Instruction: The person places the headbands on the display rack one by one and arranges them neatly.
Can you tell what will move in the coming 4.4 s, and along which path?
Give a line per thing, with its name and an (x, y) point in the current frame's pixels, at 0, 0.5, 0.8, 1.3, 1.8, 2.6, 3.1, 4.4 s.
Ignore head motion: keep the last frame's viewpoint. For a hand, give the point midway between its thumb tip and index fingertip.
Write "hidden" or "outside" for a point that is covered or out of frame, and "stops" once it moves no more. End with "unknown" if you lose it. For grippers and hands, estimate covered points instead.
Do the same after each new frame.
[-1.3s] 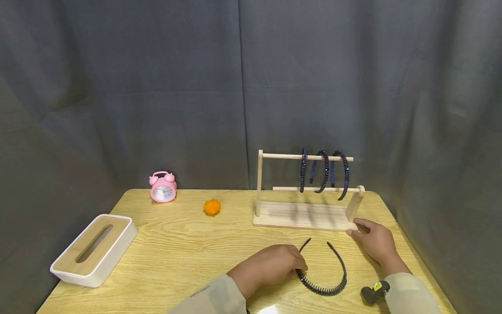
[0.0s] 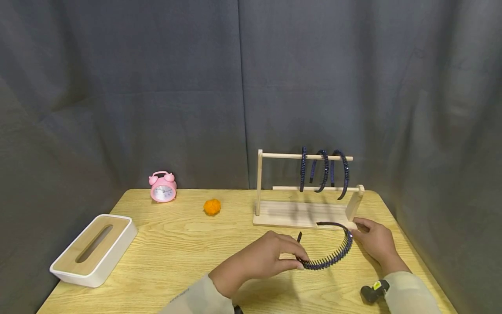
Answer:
dark beaded toothed headband: (333, 259) (286, 161) (274, 141) (279, 136) (284, 151) (283, 162) (282, 167) (285, 166)
left hand: (304, 258) (280, 194) (276, 169) (280, 155) (284, 167) (284, 174) (282, 176) (274, 185)

